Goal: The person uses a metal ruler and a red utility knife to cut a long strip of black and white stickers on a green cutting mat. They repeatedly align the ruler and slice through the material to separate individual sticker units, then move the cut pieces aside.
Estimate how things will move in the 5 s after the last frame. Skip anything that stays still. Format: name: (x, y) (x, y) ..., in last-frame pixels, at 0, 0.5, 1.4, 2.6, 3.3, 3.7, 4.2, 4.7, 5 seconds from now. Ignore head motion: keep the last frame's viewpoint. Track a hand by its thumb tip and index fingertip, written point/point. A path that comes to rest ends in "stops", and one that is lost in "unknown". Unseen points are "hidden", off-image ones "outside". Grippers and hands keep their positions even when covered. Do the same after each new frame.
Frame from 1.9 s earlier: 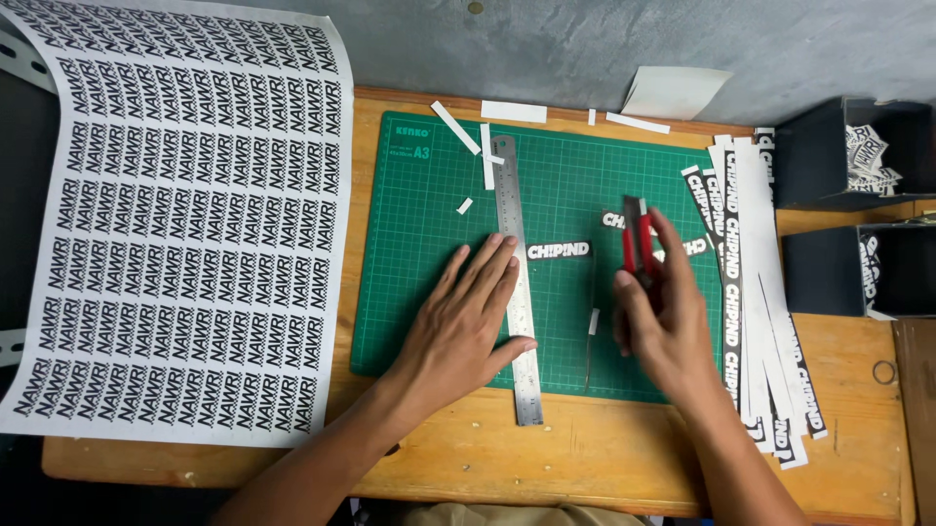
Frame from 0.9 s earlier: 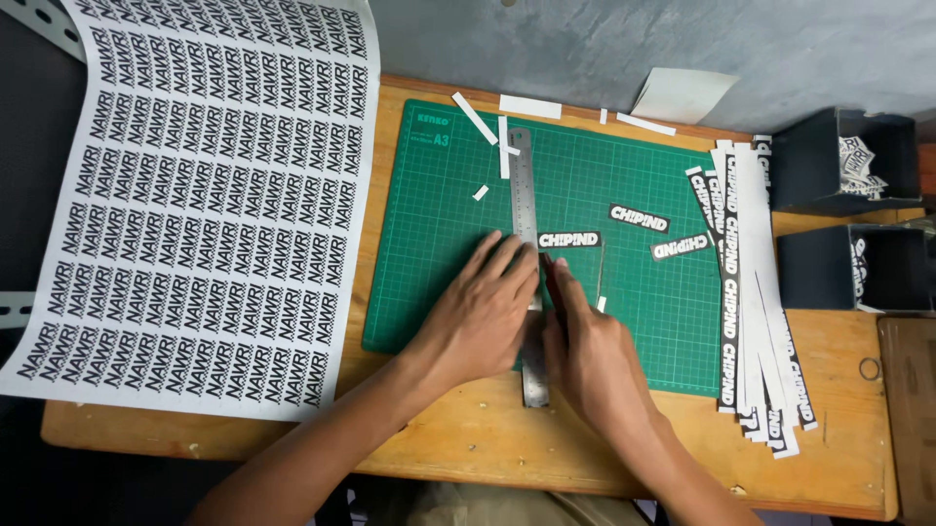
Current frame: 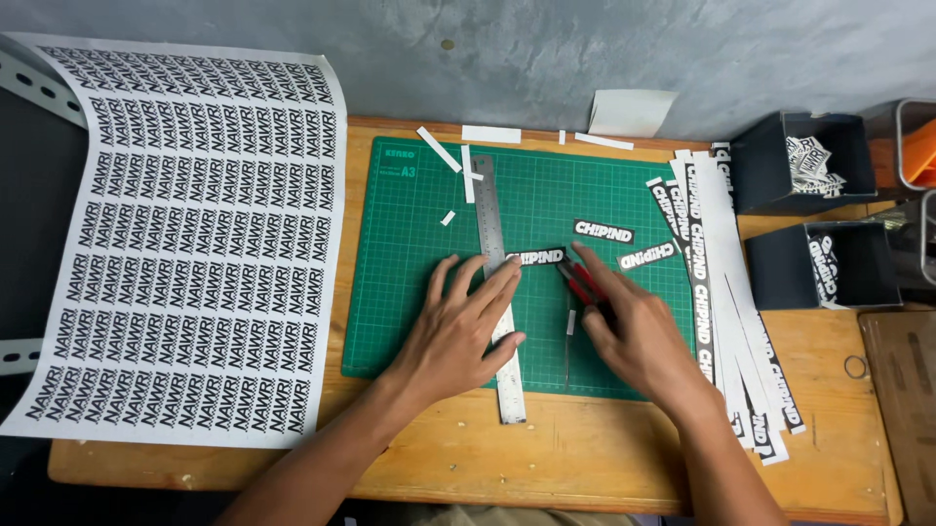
red utility knife: (585, 286) (615, 273) (625, 275) (635, 275) (550, 150) (635, 218) (702, 274) (695, 287) (668, 272)
CHIPIND sticker: (535, 257) (570, 241) (583, 239) (593, 243) stops
CHIPIND sticker: (646, 256) (646, 256) (646, 256) (646, 256) (646, 256) (646, 256) (645, 256) (627, 253) (624, 245)
white-backed CHIPIND sticker: (491, 134) (491, 134) (491, 134) (491, 134) (501, 127) (581, 179) (591, 218) (596, 224) hidden
small white paper offcut: hidden (533, 241) hidden (414, 212) stops
left hand: (518, 335)/(520, 275) (518, 332)/(509, 270) (480, 279)/(484, 285) (492, 270)/(491, 245) (514, 187)/(516, 138) (558, 194)/(591, 175) (595, 225)/(606, 193) (574, 237)/(601, 213) (594, 249)/(624, 224)
right hand: (588, 313)/(574, 245) (627, 301)/(597, 249) (643, 304)/(609, 256) (648, 294)/(628, 257) (555, 160)/(546, 129) (639, 233)/(622, 184) (725, 296)/(701, 262) (711, 305)/(690, 274) (679, 286)/(662, 255)

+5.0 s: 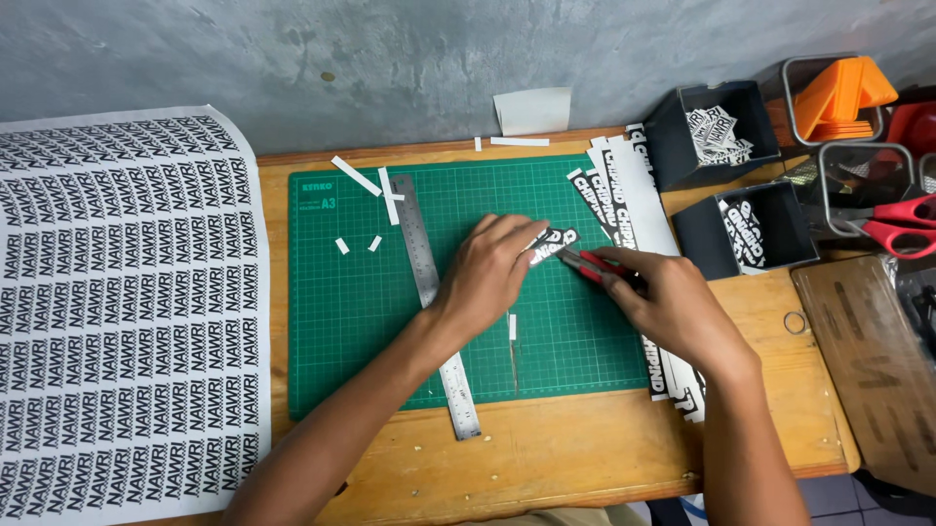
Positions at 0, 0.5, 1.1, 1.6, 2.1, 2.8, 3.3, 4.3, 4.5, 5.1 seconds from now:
red utility knife: (594, 267) (592, 262) (601, 257) (592, 264) (589, 262) (809, 258) (919, 255) (588, 258) (636, 254) (856, 276)
CHIPIND sticker: (526, 244) (529, 242) (536, 251) (530, 254) (519, 255) (693, 240) (768, 228) hidden hidden hidden
CHIPIND sticker: (546, 235) (539, 235) (545, 243) (536, 247) (534, 247) (704, 239) (779, 224) hidden hidden hidden
CHIPIND sticker: (553, 245) (541, 246) (544, 238) (542, 240) (545, 239) (560, 243) (573, 246) (557, 232) (601, 218) (786, 225)
white-backed CHIPIND sticker: hidden hidden hidden hidden hidden (724, 242) (808, 224) hidden hidden hidden
left hand: (524, 255)/(547, 225) (519, 254)/(538, 218) (536, 267)/(544, 227) (538, 263)/(542, 229) (529, 261)/(543, 227) (724, 241)/(739, 191) (809, 227)/(812, 169) (542, 250)/(555, 233) (578, 250)/(600, 222) (711, 266)/(772, 212)
right hand: (604, 280)/(587, 251) (597, 275)/(582, 245) (615, 267)/(602, 238) (603, 275)/(585, 247) (596, 273)/(577, 242) (807, 277)/(805, 234) (918, 274)/(924, 231) (599, 269)/(582, 239) (638, 270)/(621, 228) (869, 295)/(846, 269)

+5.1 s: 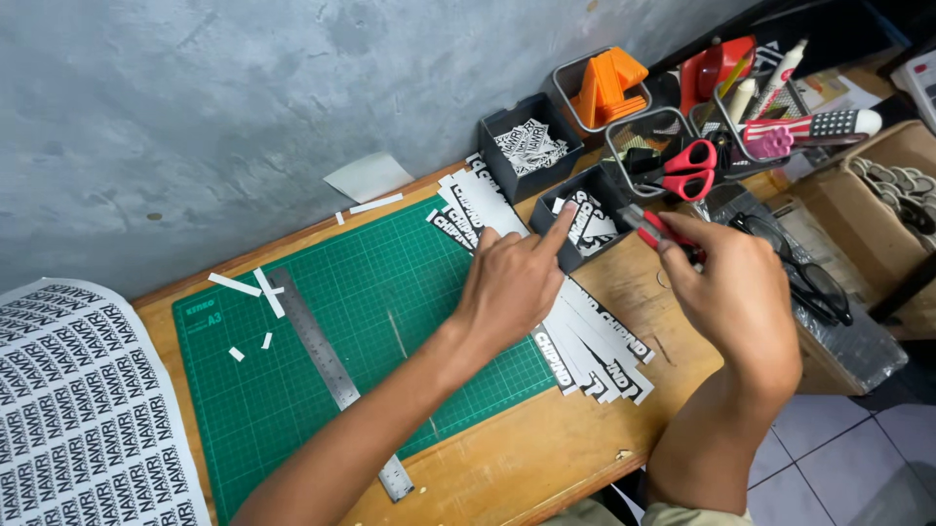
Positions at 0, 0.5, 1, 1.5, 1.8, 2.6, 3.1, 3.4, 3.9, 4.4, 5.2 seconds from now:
red utility knife: (660, 234) (554, 282) (533, 279) (471, 284) (429, 316) (419, 353) (460, 318) (448, 327) (436, 308) (400, 274) (379, 275)
long CHIPIND sticker strip: hidden (520, 293) (465, 309) (408, 327) (369, 352) (400, 356) (430, 325) (425, 339) (428, 313) (420, 296) (421, 289)
left hand: (550, 264)/(572, 204) (519, 339)/(536, 312) (481, 333)/(495, 346) (388, 370)/(390, 359) (355, 397)/(364, 382) (278, 382)/(273, 352) (327, 386)/(304, 356) (308, 386)/(290, 349) (300, 378)/(282, 351) (304, 387)/(294, 346) (304, 386)/(291, 346)
right hand: (670, 247)/(654, 229) (574, 289)/(550, 270) (547, 286)/(529, 266) (456, 314)/(456, 269) (415, 342)/(413, 314) (429, 374)/(418, 348) (484, 338)/(463, 328) (465, 347)/(446, 328) (464, 321)/(441, 306) (413, 298)/(403, 270) (374, 300)/(398, 272)

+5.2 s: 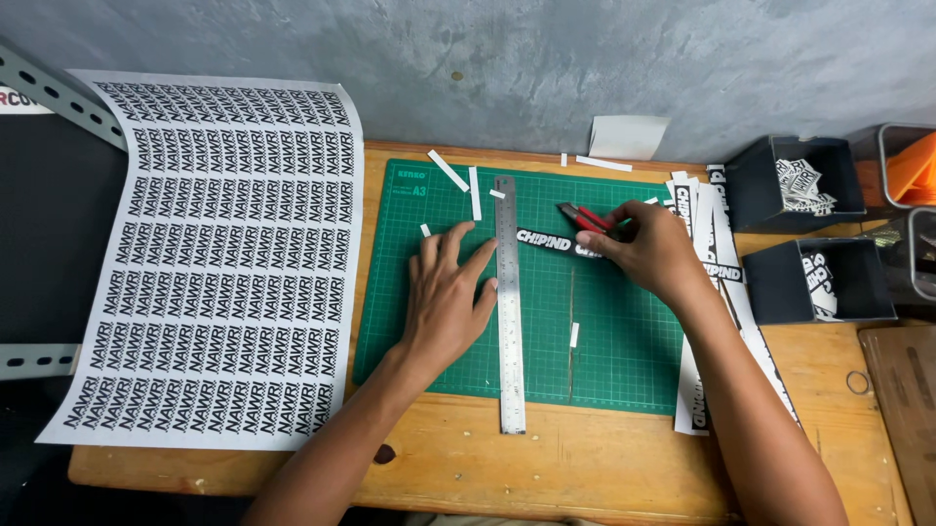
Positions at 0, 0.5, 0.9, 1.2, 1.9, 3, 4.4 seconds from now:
red utility knife: (592, 222) (576, 223) (549, 241) (560, 246) (533, 254) (574, 257) (581, 255)
metal ruler: (509, 302) (508, 302) (511, 302) (512, 302) (512, 301) (511, 302) (531, 294)
long CHIPIND sticker strip: (626, 256) (627, 257) (605, 269) (586, 274) (544, 281) (457, 280) (448, 282)
left hand: (489, 284)/(494, 243) (489, 283)/(489, 236) (491, 292)/(498, 245) (488, 292)/(490, 260) (490, 297)/(488, 268) (527, 343)/(520, 258) (539, 352)/(530, 256)
right hand: (580, 242)/(606, 229) (574, 255)/(588, 224) (552, 275)/(558, 238) (566, 278)/(569, 243) (543, 282)/(542, 247) (574, 288)/(580, 252) (577, 281)/(586, 249)

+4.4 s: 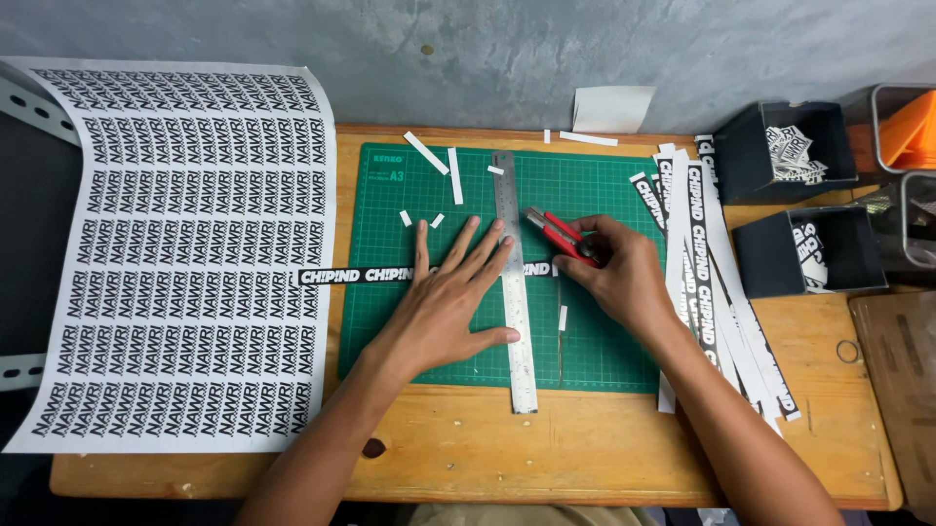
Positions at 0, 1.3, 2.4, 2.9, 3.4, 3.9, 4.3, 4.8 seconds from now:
red utility knife: (565, 238) (585, 272) stops
metal ruler: (513, 281) (533, 272) stops
left hand: (524, 340)/(511, 242) (547, 323)/(537, 235) (547, 328)/(536, 238) (549, 326)/(534, 236) (545, 327)/(537, 250) (542, 321)/(535, 247) (540, 316)/(535, 243) (543, 319)/(533, 255)
right hand: (561, 265)/(570, 232) (572, 293)/(586, 264) (580, 290)/(592, 258) stops

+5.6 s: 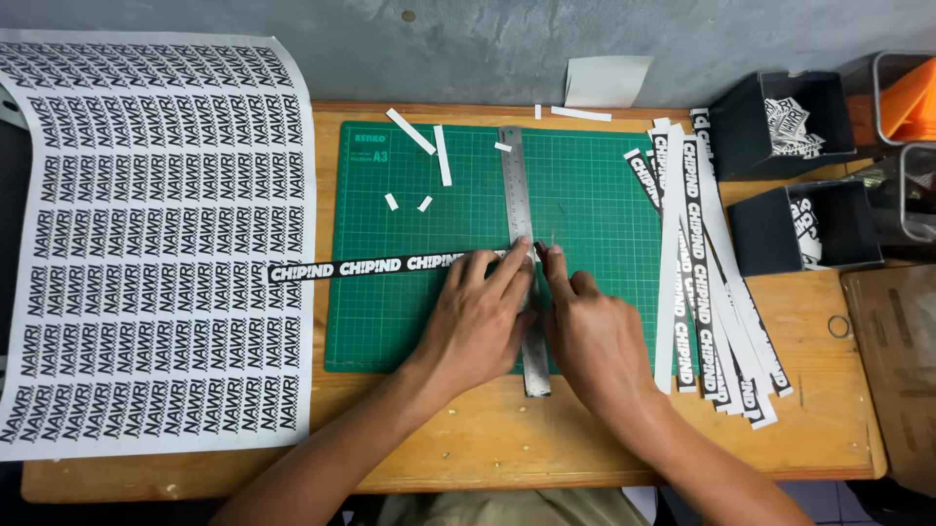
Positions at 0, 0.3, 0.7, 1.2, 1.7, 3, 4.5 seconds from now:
red utility knife: (550, 272) (563, 298) (586, 232) (587, 233) (590, 235) (591, 221) (590, 234)
long CHIPIND sticker strip: (402, 264) (399, 263) (395, 265) (400, 263) (428, 263) (463, 254) (469, 255)
left hand: (523, 320)/(527, 270) (530, 319)/(525, 266) (482, 264)/(494, 221) (478, 251)/(466, 181) (469, 254)/(460, 180) (547, 307)/(524, 219) (547, 327)/(532, 231)
right hand: (564, 310)/(551, 252) (563, 327)/(554, 276) (579, 262)/(587, 209) (579, 259)/(589, 210) (581, 258)/(591, 209) (573, 246)/(596, 196) (572, 258)/(593, 213)

